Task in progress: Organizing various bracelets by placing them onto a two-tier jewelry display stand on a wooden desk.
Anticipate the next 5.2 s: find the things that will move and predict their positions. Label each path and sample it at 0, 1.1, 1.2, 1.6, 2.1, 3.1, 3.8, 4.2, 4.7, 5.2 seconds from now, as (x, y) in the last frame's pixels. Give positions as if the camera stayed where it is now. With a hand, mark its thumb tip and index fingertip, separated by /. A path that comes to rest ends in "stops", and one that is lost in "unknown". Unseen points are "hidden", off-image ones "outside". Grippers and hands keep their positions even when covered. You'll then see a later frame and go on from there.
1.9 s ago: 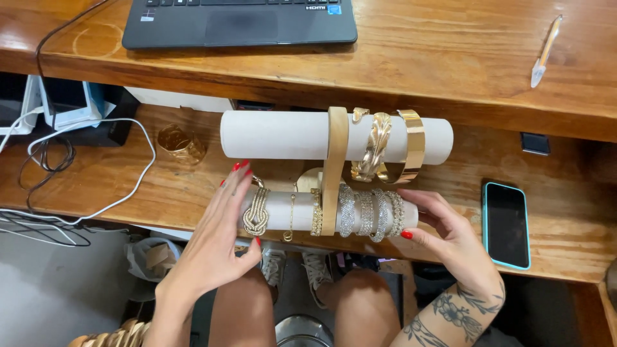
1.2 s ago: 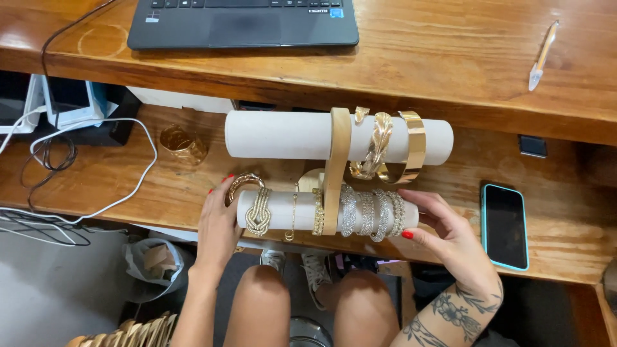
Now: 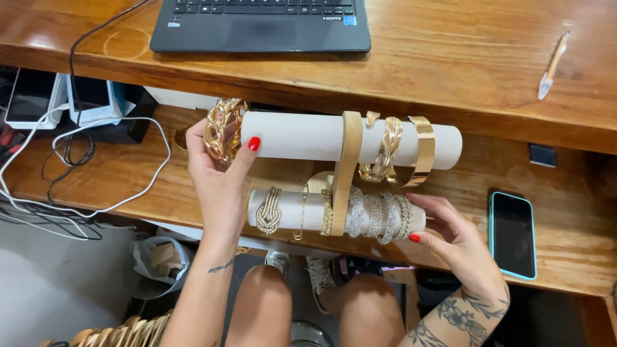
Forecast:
gold chain-link bracelet: (226, 129) (258, 129) (262, 127) (257, 131) (309, 131) (316, 137) stops
wide hammered gold cuff: (182, 138) (182, 138) (182, 138) (182, 138) (182, 138) (182, 138) (202, 151) (206, 129) (238, 135) (281, 134)
left hand: (255, 140)/(221, 119) (274, 145)/(238, 113) (287, 149)/(243, 109) (262, 163)/(251, 106) (308, 170)/(311, 104) (321, 171)/(312, 123) (204, 150)/(198, 125) (197, 140)/(190, 143) (220, 142)/(233, 123) (272, 136)/(265, 101)

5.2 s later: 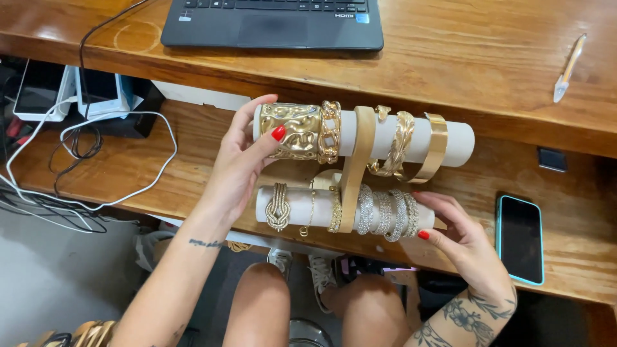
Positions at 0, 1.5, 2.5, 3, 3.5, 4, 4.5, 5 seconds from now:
narrow gold rhinestone bracelet: (411, 215) (411, 215) (411, 215) (412, 218) (415, 217) (423, 219) (429, 204) (420, 205)
left hand: (282, 135)/(275, 99) (250, 210)/(269, 188) (248, 214)/(263, 187) (249, 214)/(263, 188) (250, 215)/(263, 188) (250, 212)/(265, 187) stops
right hand: (420, 230)/(415, 196) (401, 241)/(401, 192) (390, 243)/(400, 193) (399, 237)/(411, 190) (402, 238)/(412, 191) (406, 240)/(417, 193) (419, 223)/(430, 186) (472, 184)/(462, 184)

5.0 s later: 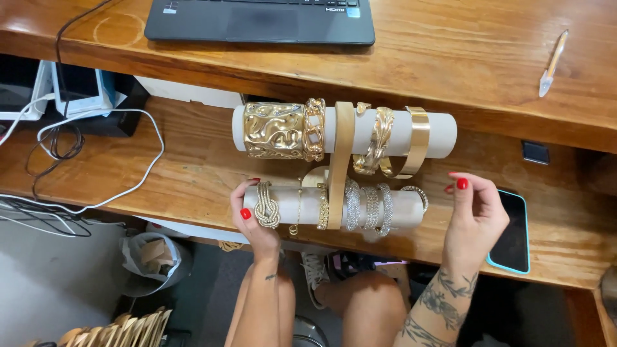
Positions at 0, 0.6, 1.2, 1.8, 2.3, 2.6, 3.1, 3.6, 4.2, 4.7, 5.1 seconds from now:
smooth gold band cuff: (418, 141) (449, 144) (457, 163) (442, 170) stops
gold leaf cuff: (379, 139) (379, 139) (379, 139) (379, 139) (379, 139) (382, 137) (488, 142) (477, 184) (452, 184) (445, 184) (450, 187)
left hand: (244, 205)/(255, 183) (244, 207)/(255, 183) (241, 210)/(255, 183) (241, 208)/(255, 182) (243, 209)/(257, 182) (244, 210)/(257, 184) (245, 208)/(255, 184) (241, 209)/(252, 184) (239, 210)/(254, 183) (240, 211)/(255, 183) (241, 225)/(255, 176)
right hand: (463, 177)/(453, 177) (417, 173)/(422, 179) (446, 185)/(446, 178) (435, 186)/(440, 181) (381, 175)/(389, 161) (362, 172)/(368, 172) (463, 171)/(464, 170) (456, 192)/(457, 192) (433, 189)/(434, 188) (435, 185)/(438, 184) (449, 178)/(418, 161)

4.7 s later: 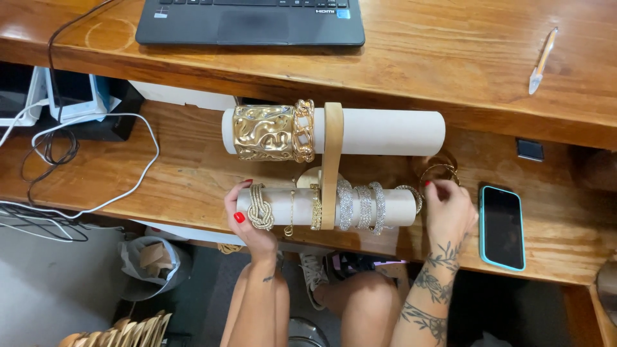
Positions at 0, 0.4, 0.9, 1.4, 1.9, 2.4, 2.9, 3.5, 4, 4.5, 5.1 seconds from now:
gold knot bracelet: (259, 209) (259, 209) (259, 209) (264, 211) (241, 206) (222, 190) (213, 165) (182, 144) stops
thin gold charm bangle: (292, 207) (292, 207) (292, 207) (292, 207) (292, 207) (292, 207) (292, 207) (264, 219) (239, 229) (216, 188) (190, 165)
left hand: (235, 214)/(251, 185) (235, 227)/(249, 178) (249, 239)/(262, 175) (270, 237)/(248, 174) (240, 220)/(225, 181) (207, 178)/(197, 175) (209, 149)/(201, 143) (298, 245)/(309, 194) (252, 239)/(254, 189) (234, 210)/(220, 168) (229, 179)/(227, 145)
right hand: (430, 184)/(433, 182) (442, 176)/(412, 160) (408, 174)/(387, 190) (405, 172)/(389, 190) (399, 173)/(381, 186) (398, 172)/(380, 183) stops

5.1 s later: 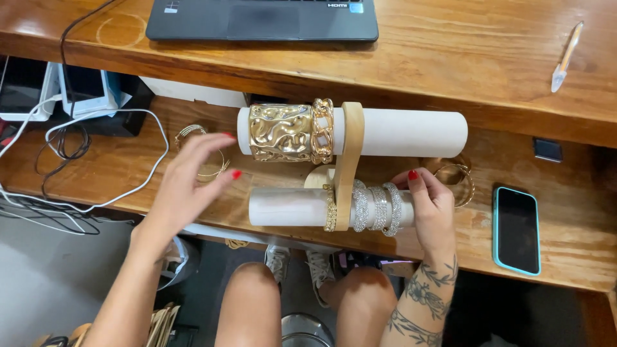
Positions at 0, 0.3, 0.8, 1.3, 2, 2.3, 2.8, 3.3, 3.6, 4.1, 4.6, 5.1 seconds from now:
gold chain-link bracelet: (323, 130) (323, 130) (323, 130) (323, 130) (323, 130) (323, 130) (323, 130) (323, 130) (323, 130) (323, 130) (321, 153) (241, 143)
wide hammered gold cuff: (281, 132) (281, 132) (281, 132) (281, 132) (281, 132) (281, 132) (244, 136) (240, 149) (248, 152) (246, 163) stops
gold beaded bracelet: (331, 208) (331, 208) (308, 209) (215, 185) (205, 177) stops
left hand: (236, 176)/(236, 141) (328, 257)/(329, 186) (307, 228)/(307, 187) (225, 209)/(217, 160) (199, 153)/(188, 129) (303, 180)/(302, 106) (260, 152)/(253, 107) (260, 166)/(228, 127) (267, 166)/(239, 133) (308, 164)/(282, 87) (317, 156)/(353, 92) (242, 164)/(269, 106)

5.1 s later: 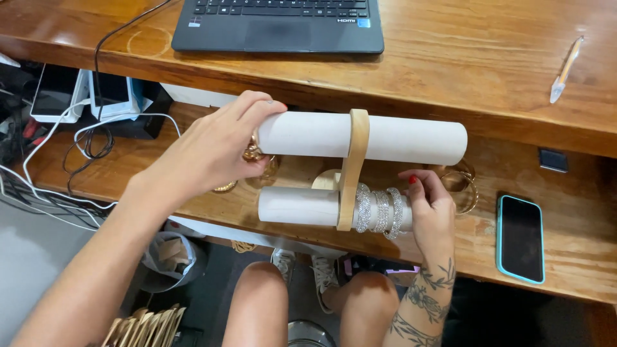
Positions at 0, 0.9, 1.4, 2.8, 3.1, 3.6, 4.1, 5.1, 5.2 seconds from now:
gold chain-link bracelet: (254, 145) (231, 179) (259, 193) (265, 189) stops
gold beaded bracelet: (224, 184) (224, 184) (224, 184) (224, 184) (224, 184) (224, 184) (220, 175) (263, 207) (266, 205)
left hand: (254, 165)/(281, 111) (246, 203)/(240, 157) (275, 216)/(263, 167) (259, 213)/(247, 192) (244, 241)/(249, 235) (230, 196)/(220, 182) (227, 189)/(222, 188) (266, 229)/(263, 227) (272, 228)/(264, 223)

